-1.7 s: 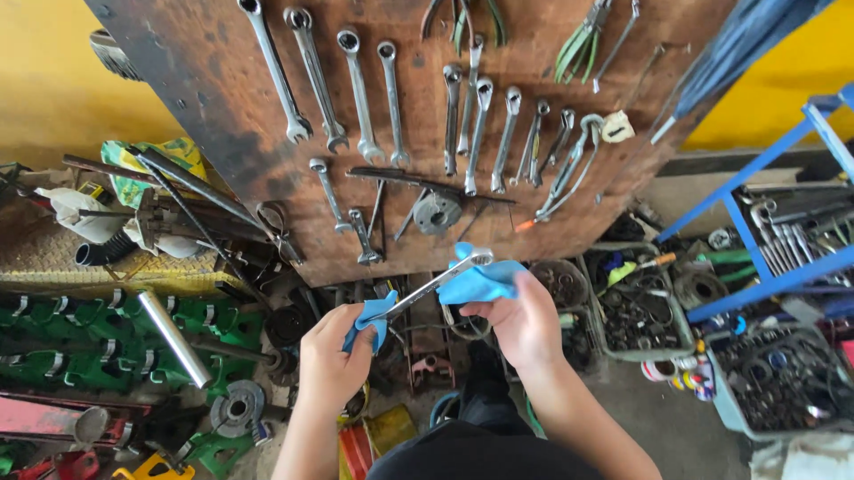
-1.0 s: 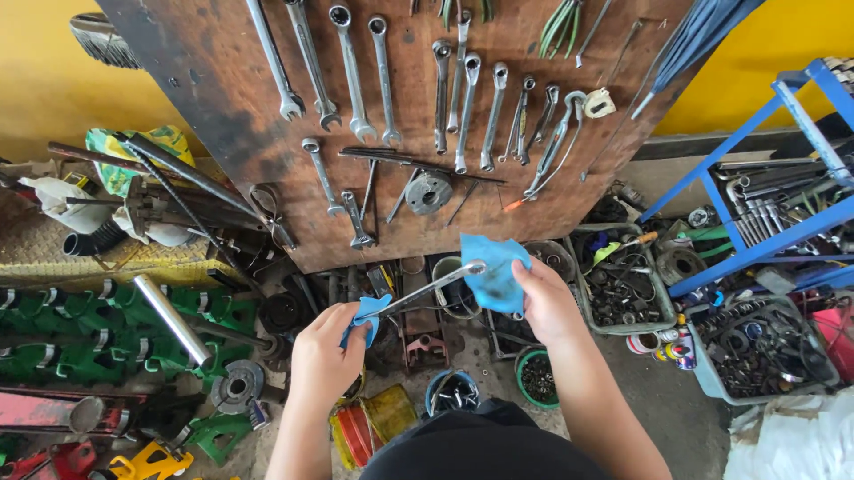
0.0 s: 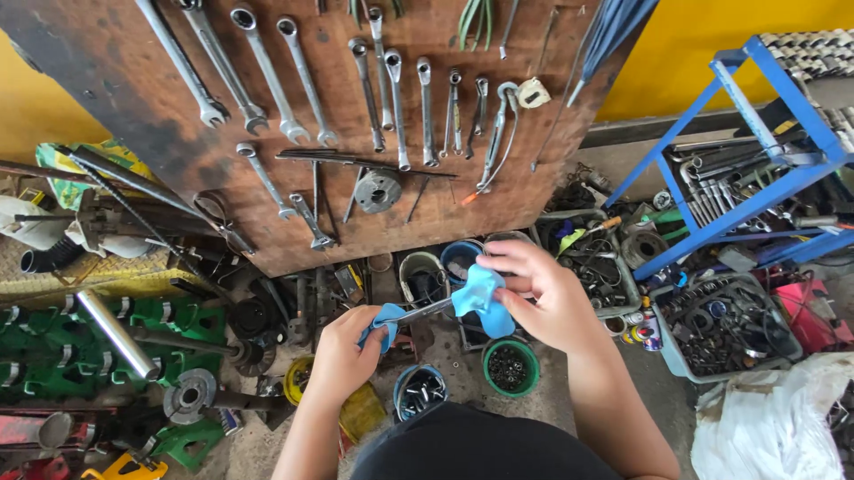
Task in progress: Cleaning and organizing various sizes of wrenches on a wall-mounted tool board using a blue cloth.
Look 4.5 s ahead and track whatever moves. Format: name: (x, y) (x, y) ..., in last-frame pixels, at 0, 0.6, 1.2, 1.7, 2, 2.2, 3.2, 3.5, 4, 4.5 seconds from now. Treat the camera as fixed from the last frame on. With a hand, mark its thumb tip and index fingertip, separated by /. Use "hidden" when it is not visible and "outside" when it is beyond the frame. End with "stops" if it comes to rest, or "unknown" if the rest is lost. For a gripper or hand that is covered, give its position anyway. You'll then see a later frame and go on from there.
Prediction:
silver combination wrench: (427, 309) (485, 326) (509, 316) (522, 318) (450, 314) (426, 316) (431, 313) (398, 318) (454, 306) (419, 339)
small blue cloth: (384, 323) (444, 325) (467, 323) (479, 338) (403, 313) (376, 303) (395, 342) (354, 322) (420, 336) (362, 351)
stained blue cloth: (482, 300) (533, 319) (558, 309) (570, 289) (504, 310) (479, 340) (477, 303) (452, 319) (505, 287) (472, 335)
left hand: (382, 329)/(387, 311) (431, 338)/(439, 317) (461, 328)/(462, 310) (479, 342)/(482, 331) (407, 319)/(403, 305) (372, 304)/(369, 294) (393, 327)/(400, 325) (352, 310)/(362, 307) (414, 324)/(423, 324) (368, 345)/(372, 345)
right hand: (495, 295)/(486, 251) (563, 327)/(564, 315) (580, 308)/(584, 307) (585, 285)/(584, 289) (525, 312)/(527, 309) (491, 353)/(498, 347) (493, 299)/(497, 301) (461, 335)/(462, 329) (514, 284)/(515, 297) (481, 342)/(476, 341)

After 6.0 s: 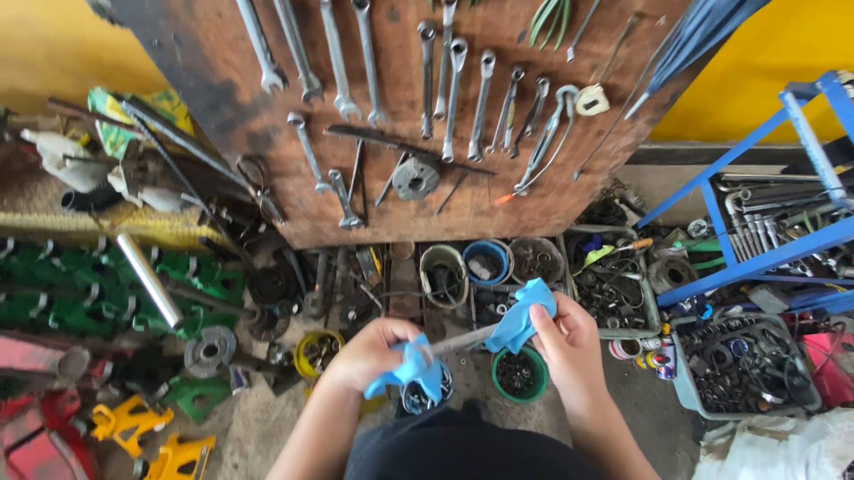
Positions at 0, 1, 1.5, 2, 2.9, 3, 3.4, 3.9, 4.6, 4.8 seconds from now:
silver combination wrench: (466, 340) (471, 341) (436, 342) (458, 331) (441, 329) (436, 329) (418, 323) (412, 324) (421, 328) (428, 347)
small blue cloth: (412, 368) (420, 369) (380, 328) (412, 355) (410, 344) (400, 349) (381, 329) (373, 341) (375, 341) (384, 351)
stained blue cloth: (522, 316) (529, 306) (489, 367) (515, 309) (492, 313) (487, 315) (475, 317) (467, 313) (476, 321) (490, 346)
left hand: (423, 359)/(423, 354) (426, 368)/(429, 358) (389, 320)/(390, 314) (420, 347)/(422, 344) (401, 343)/(411, 329) (396, 339)/(402, 333) (379, 320)/(384, 314) (373, 326)/(376, 322) (372, 325)/(380, 327) (380, 338)/(390, 332)
right hand: (537, 308)/(533, 318) (549, 302)/(531, 299) (488, 369)/(487, 374) (528, 298)/(519, 301) (505, 305)/(500, 305) (502, 304)/(499, 308) (491, 309)/(487, 311) (483, 313)/(473, 316) (498, 333)/(485, 322) (520, 362)/(496, 342)

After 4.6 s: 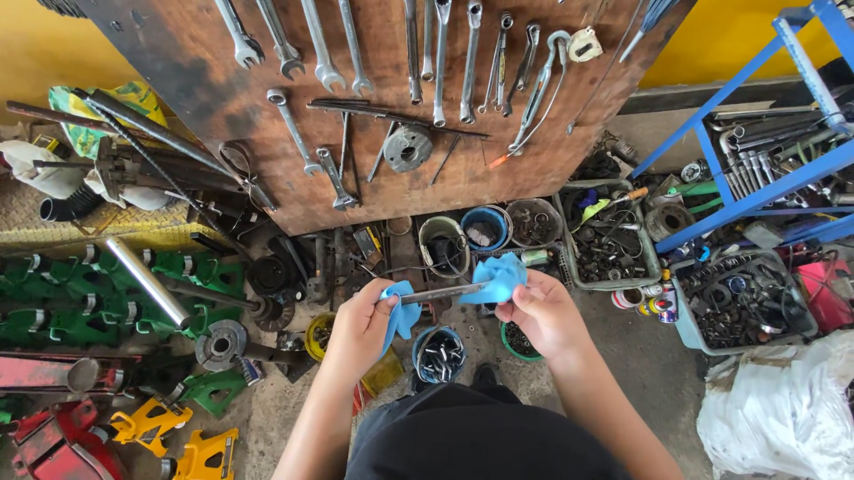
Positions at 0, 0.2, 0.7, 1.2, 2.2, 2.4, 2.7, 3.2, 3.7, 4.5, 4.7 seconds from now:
silver combination wrench: (443, 292) (453, 309) (468, 290) (465, 280) (458, 269) (452, 259) (455, 261) (458, 280) (462, 286) (467, 287) (472, 285)
small blue cloth: (399, 309) (409, 318) (421, 297) (414, 286) (409, 284) (400, 277) (405, 280) (410, 293) stops
stained blue cloth: (496, 279) (514, 301) (510, 286) (526, 250) (508, 255) (508, 256) (508, 255) (523, 263) (532, 278) (543, 288) (538, 282)
left hand: (394, 294)/(402, 295) (404, 306)/(412, 299) (401, 307)/(418, 283) (395, 280)/(406, 270) (387, 281)/(394, 273) (375, 276)/(383, 268) (383, 281)/(389, 272) (390, 288)/(394, 285) stops
right hand: (519, 287)/(504, 279) (546, 312)/(518, 297) (527, 303)/(512, 300) (547, 261)/(536, 249) (523, 270)/(515, 243) (519, 274)/(512, 251) (513, 271)/(506, 249) (531, 267)/(520, 260) (532, 287)/(520, 249) (539, 267)/(550, 272) (535, 274)/(547, 257)

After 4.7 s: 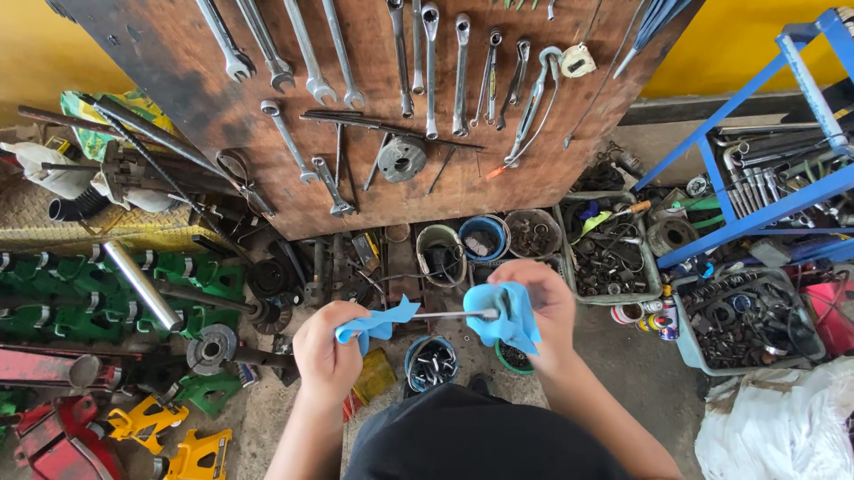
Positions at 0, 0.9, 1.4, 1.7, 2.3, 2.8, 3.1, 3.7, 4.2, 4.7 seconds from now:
silver combination wrench: (435, 315) (437, 299) (427, 307) (424, 291) (451, 301) (450, 289) (455, 281) (474, 280) (526, 264) (526, 314)
small blue cloth: (375, 324) (376, 317) (368, 323) (376, 314) (402, 322) (411, 312) (405, 314) (424, 319) (468, 318) (509, 286)
stained blue cloth: (502, 315) (498, 296) (504, 291) (469, 309) (471, 300) (479, 283) (454, 293) (465, 296) (515, 283) (533, 314)
left hand: (350, 318)/(358, 312) (355, 308)/(360, 303) (343, 312)/(352, 306) (351, 310)/(361, 304) (397, 318)/(400, 315) (403, 310)/(406, 317) (401, 307)/(407, 315) (422, 309)/(428, 314) (465, 308)/(464, 317) (520, 285)/(522, 268)
right hand: (499, 306)/(513, 289) (497, 299)/(495, 274) (509, 293)/(497, 263) (482, 310)/(468, 280) (460, 305)/(456, 291) (477, 282)/(474, 275) (450, 296)/(442, 284) (459, 301)/(450, 297) (512, 286)/(500, 283) (525, 327)/(519, 339)

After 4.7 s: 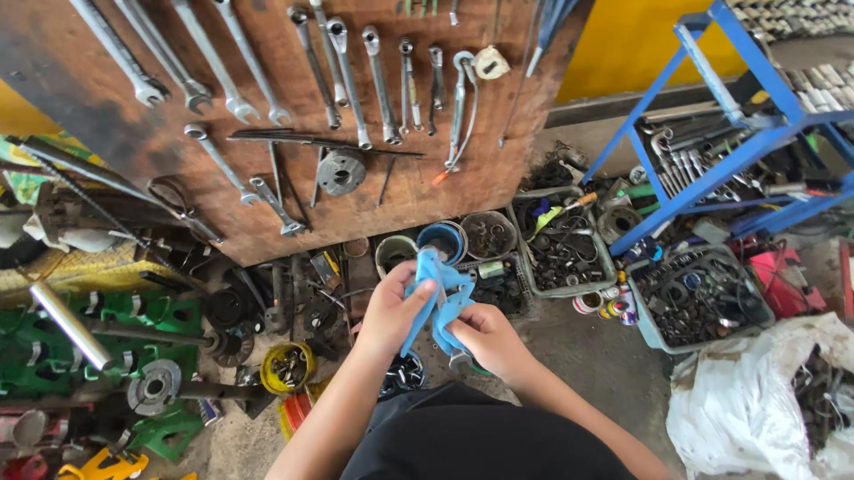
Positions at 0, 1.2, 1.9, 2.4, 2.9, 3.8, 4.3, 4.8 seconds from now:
silver combination wrench: (444, 309) (429, 289) (398, 300) (349, 305) (337, 310) (360, 165) (367, 74) (348, 9)
small blue cloth: (423, 284) (401, 282) (377, 286) (340, 319) (322, 351) (304, 208) (294, 87) outside
stained blue cloth: (454, 309) (478, 290) (439, 320) (380, 332) (360, 359) (380, 208) (390, 122) (375, 61)
left hand: (432, 282)/(435, 265) (409, 277)/(402, 268) (376, 277)/(380, 278) (345, 300)/(347, 308) (338, 335)/(337, 326) (272, 193)/(301, 193) (288, 80)/(289, 67) outside
right hand: (447, 322)/(443, 335) (475, 301)/(466, 293) (437, 327)/(428, 326) (378, 356)/(375, 350) (358, 360)/(354, 355) (376, 215)/(373, 213) (385, 131)/(384, 128) (371, 67)/(369, 64)

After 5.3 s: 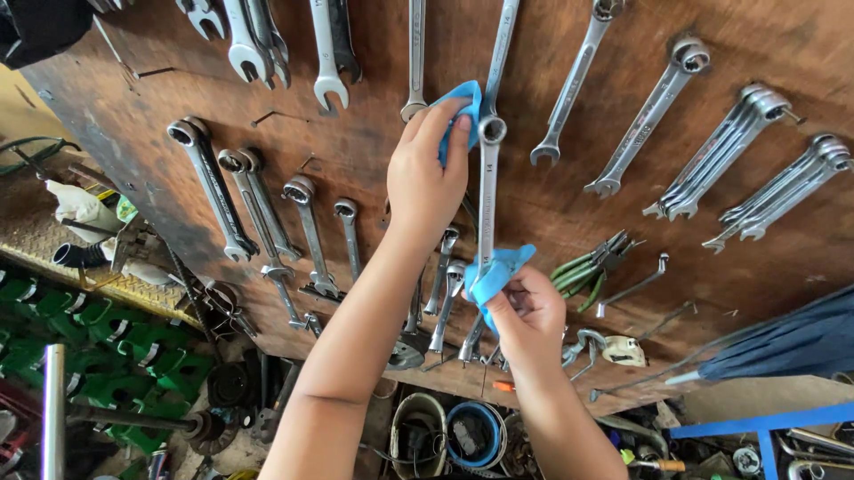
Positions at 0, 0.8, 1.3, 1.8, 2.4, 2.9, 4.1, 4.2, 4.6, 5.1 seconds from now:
silver combination wrench: (487, 200) (594, 224) (608, 226) (540, 210) (508, 184) (532, 209) (518, 77) (521, 80) (475, 131) (475, 131)
silver combination wrench: (503, 40) (503, 40) (484, 55) (486, 48) (493, 31) (458, 114) (411, 408) (408, 415) (386, 432) (359, 455)
small blue cloth: (462, 112) (484, 160) (456, 141) (467, 126) (481, 101) (469, 187) (408, 451) (406, 458) outside outside
stained blue cloth: (494, 276) (563, 303) (570, 303) (521, 283) (507, 263) (523, 289) (510, 166) (509, 172) (475, 237) (437, 404)
left hand: (463, 119)/(464, 101) (459, 166)/(481, 140) (448, 142)/(446, 120) (463, 130)/(445, 94) (492, 118)/(462, 90) (459, 179)/(474, 149) (407, 447)/(413, 429) (405, 451)/(412, 434) (390, 467)/(397, 457) (336, 479)/(347, 454)
right hand: (486, 290)/(488, 270) (549, 313)/(551, 297) (559, 313)/(561, 296) (511, 295)/(512, 277) (495, 274)/(494, 261) (513, 295)/(514, 273) (497, 155)/(500, 147) (504, 170)/(511, 149) (508, 223)/(486, 204) (437, 410)/(434, 379)

